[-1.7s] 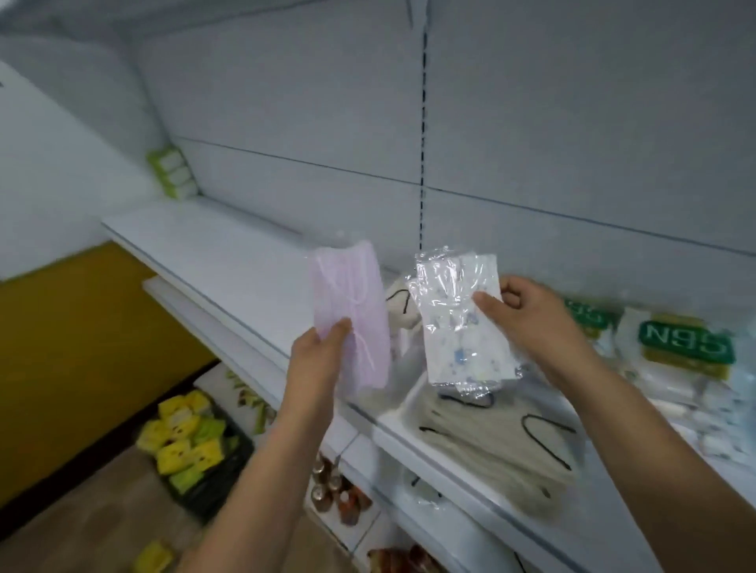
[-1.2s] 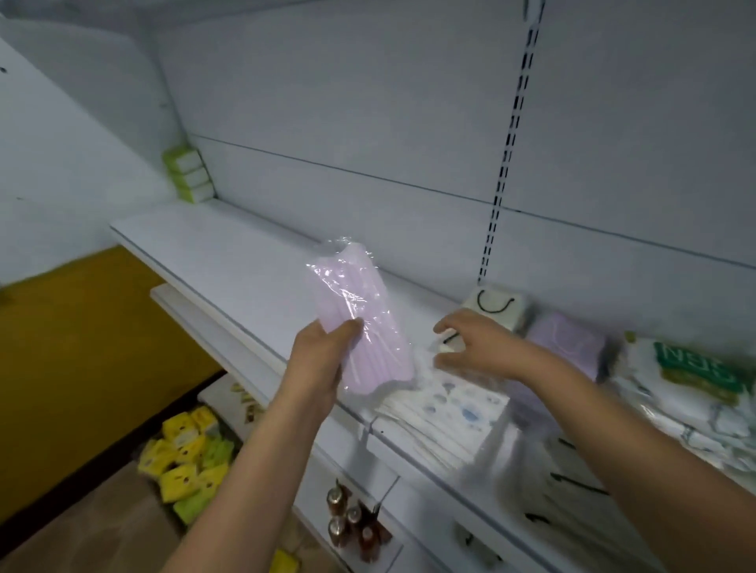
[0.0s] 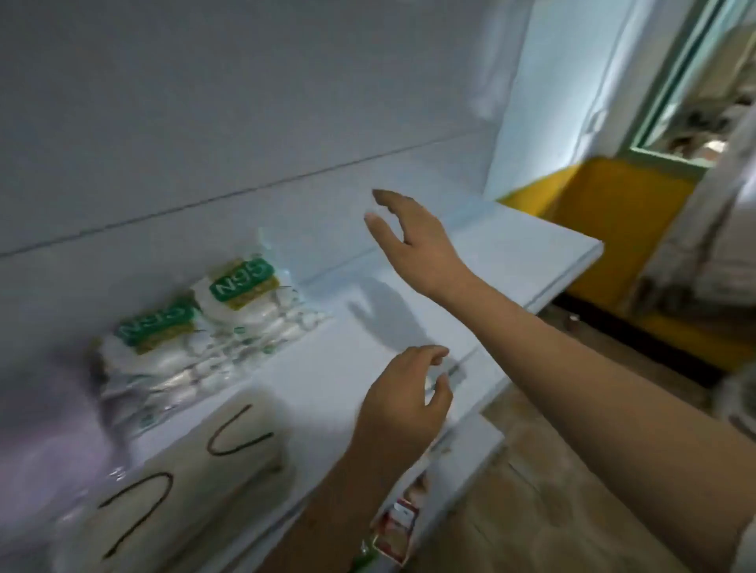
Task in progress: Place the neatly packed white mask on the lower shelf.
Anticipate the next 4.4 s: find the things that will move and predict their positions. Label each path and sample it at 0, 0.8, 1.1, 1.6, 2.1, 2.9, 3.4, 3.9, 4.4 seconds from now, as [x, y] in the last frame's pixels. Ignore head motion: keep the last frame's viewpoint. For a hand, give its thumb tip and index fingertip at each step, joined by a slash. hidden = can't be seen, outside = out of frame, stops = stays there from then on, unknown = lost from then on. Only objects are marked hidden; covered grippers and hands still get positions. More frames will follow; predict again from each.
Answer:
pink wrapped mask bunch: hidden [496, 329] [486, 330] [501, 342] [477, 353] [488, 352] stops
pink wrapped mask: hidden [456, 323] [456, 323] [456, 323] [456, 323] [449, 340] [454, 342] [459, 339] [484, 333]
left hand: [445, 374]/[445, 349] [480, 386]/[471, 376] [457, 375]/[442, 362] [483, 366]/[466, 371] [471, 351]/[474, 359] [435, 330]/[417, 323] [428, 337]/[422, 339] [459, 360]/[434, 349] [474, 352]/[469, 347]
right hand: [372, 215]/[380, 196] [512, 353]/[517, 334] [510, 344]/[509, 341] [512, 357]/[511, 364] [486, 370]/[485, 364] [498, 351]/[495, 351] [499, 350]/[495, 349] [497, 353]/[496, 351] [492, 343]/[484, 349]

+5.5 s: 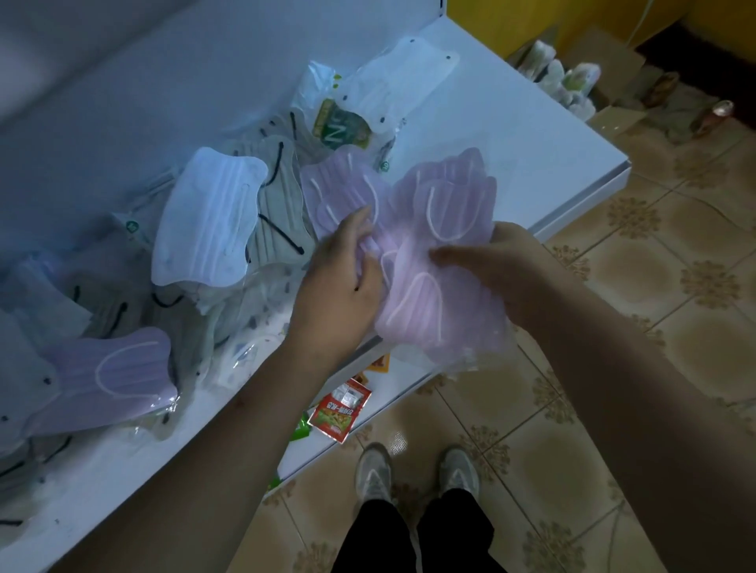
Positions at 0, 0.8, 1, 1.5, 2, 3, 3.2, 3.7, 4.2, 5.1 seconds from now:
pink wrapped mask bunch: [435, 254] [430, 267] [431, 266] [432, 233] [441, 152] [442, 127] [456, 150] [512, 194] hidden hidden
pink wrapped mask: [345, 201] [357, 206] [361, 201] hidden hidden hidden hidden hidden hidden hidden
left hand: [374, 250]/[366, 212] [379, 247]/[344, 214] [365, 223]/[328, 225] [380, 183]/[372, 221] [356, 129]/[382, 151] [408, 203]/[394, 190] [399, 209]/[391, 179] [476, 268]/[465, 247] unknown
right hand: [430, 253]/[434, 243] [436, 258]/[438, 241] [442, 256]/[443, 239] [447, 222]/[439, 205] [463, 159]/[459, 137] [403, 116]/[471, 46] [475, 70]/[504, 82] [625, 76]/[599, 94] unknown

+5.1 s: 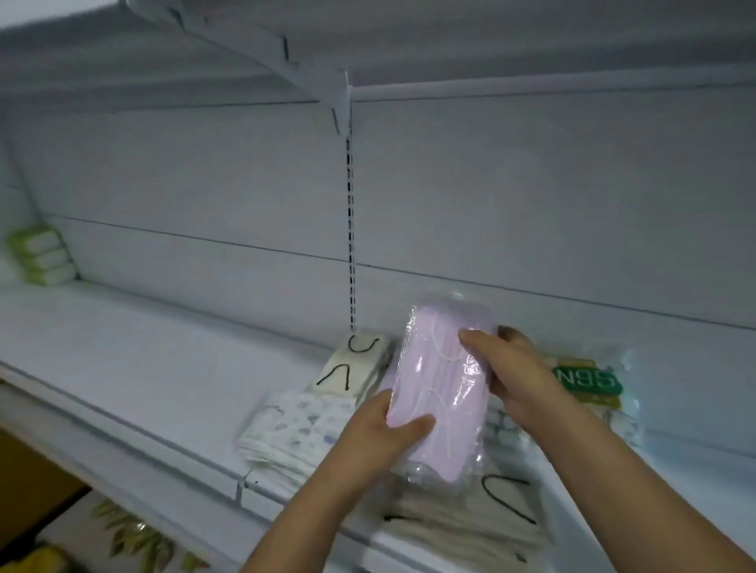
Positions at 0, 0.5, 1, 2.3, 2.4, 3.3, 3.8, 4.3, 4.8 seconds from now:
pink wrapped mask bunch: [441, 390] [413, 382] [404, 383] stops
left hand: [430, 415]/[432, 399] [396, 394]/[388, 363] [497, 413]/[493, 379] outside outside outside outside outside outside
right hand: [461, 336]/[473, 330] [427, 337]/[437, 334] [460, 301]/[472, 285] outside outside outside outside outside outside

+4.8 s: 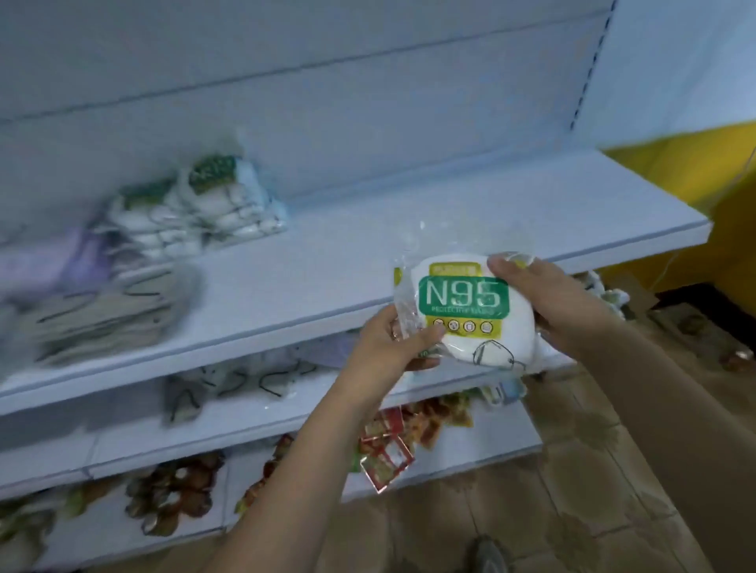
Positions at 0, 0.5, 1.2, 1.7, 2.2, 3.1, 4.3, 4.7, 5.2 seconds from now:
N95 mask pack: [464, 307] [242, 243] [321, 197] stops
pale lilac wrapped mask: [416, 304] [416, 304] [416, 304] [416, 304] [416, 304] [416, 304] [394, 326] [389, 326] [392, 366]
grey mask with black loops: [443, 305] [443, 305] [443, 305] [443, 305] [443, 305] [443, 305] [443, 305] [442, 297] [416, 304]
left hand: [441, 330]/[434, 313] [171, 272]/[149, 253] [246, 223]/[233, 186] [384, 275]/[394, 253] [428, 395]/[423, 380] [405, 363]/[397, 351] [398, 331]/[396, 333] [399, 330]/[389, 316] [425, 311]/[421, 306]
right hand: [487, 262]/[474, 273] [265, 220]/[271, 218] [313, 201]/[338, 193] [371, 146]/[386, 133] [497, 353]/[492, 347] [422, 337]/[431, 315] [467, 339]/[457, 336] [449, 315]/[455, 316] [464, 304]/[467, 311]

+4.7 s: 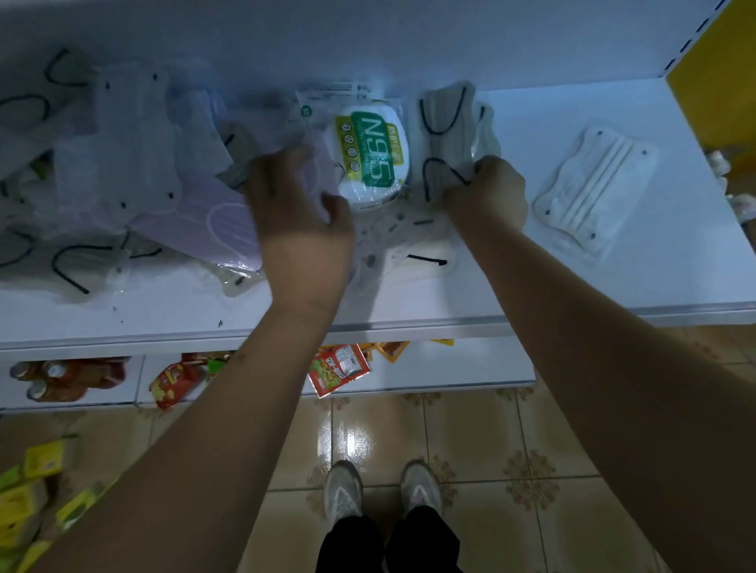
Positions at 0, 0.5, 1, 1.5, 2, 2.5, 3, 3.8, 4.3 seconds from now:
pale lilac wrapped mask: [310, 189] [307, 276] [307, 276] [307, 276] [307, 276] [307, 276] [307, 276] [307, 276] [279, 278]
grey mask with black loops: [448, 139] [380, 140] [323, 154] [294, 196] [117, 353] hidden hidden hidden hidden
grey mask with black loops: [484, 132] [484, 132] [524, 84] hidden hidden hidden hidden hidden hidden
left hand: [323, 201]/[309, 164] [397, 165]/[393, 152] [328, 163]/[329, 157] [330, 215]/[329, 202] [227, 350]/[235, 335] unknown
right hand: [454, 187]/[467, 191] [495, 164]/[495, 183] [509, 147]/[512, 142] [348, 207]/[377, 186] [182, 284]/[212, 236] unknown

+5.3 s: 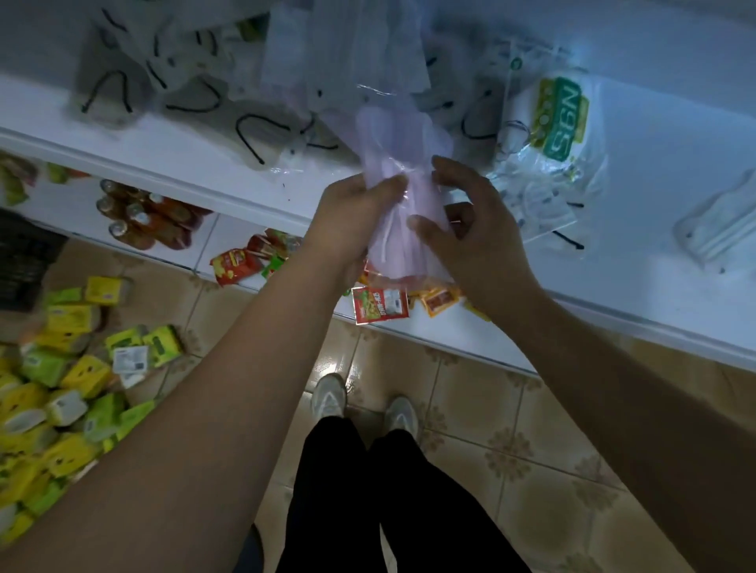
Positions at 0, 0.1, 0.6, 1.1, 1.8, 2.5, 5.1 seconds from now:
pale lilac wrapped mask: [404, 195] [358, 188] [296, 201] [272, 205] [209, 168] [228, 160] [230, 138]
grey mask with black loops: hidden hidden hidden [255, 75] [471, 49] [474, 89] [474, 89]
translucent white mask packet: hidden hidden hidden [361, 54] [361, 54] [335, 57] [370, 49]
left hand: [404, 177]/[405, 192] [355, 188]/[359, 191] [280, 199]/[294, 189] [262, 193]/[265, 183] [197, 156]/[205, 157] [210, 151]/[217, 145] [239, 137]/[248, 137]
right hand: [417, 215]/[440, 163] [401, 192]/[427, 150] [418, 185]/[441, 155] [300, 162]/[334, 147] [417, 65]/[407, 90] [280, 70]/[313, 40] [322, 170]/[281, 158]

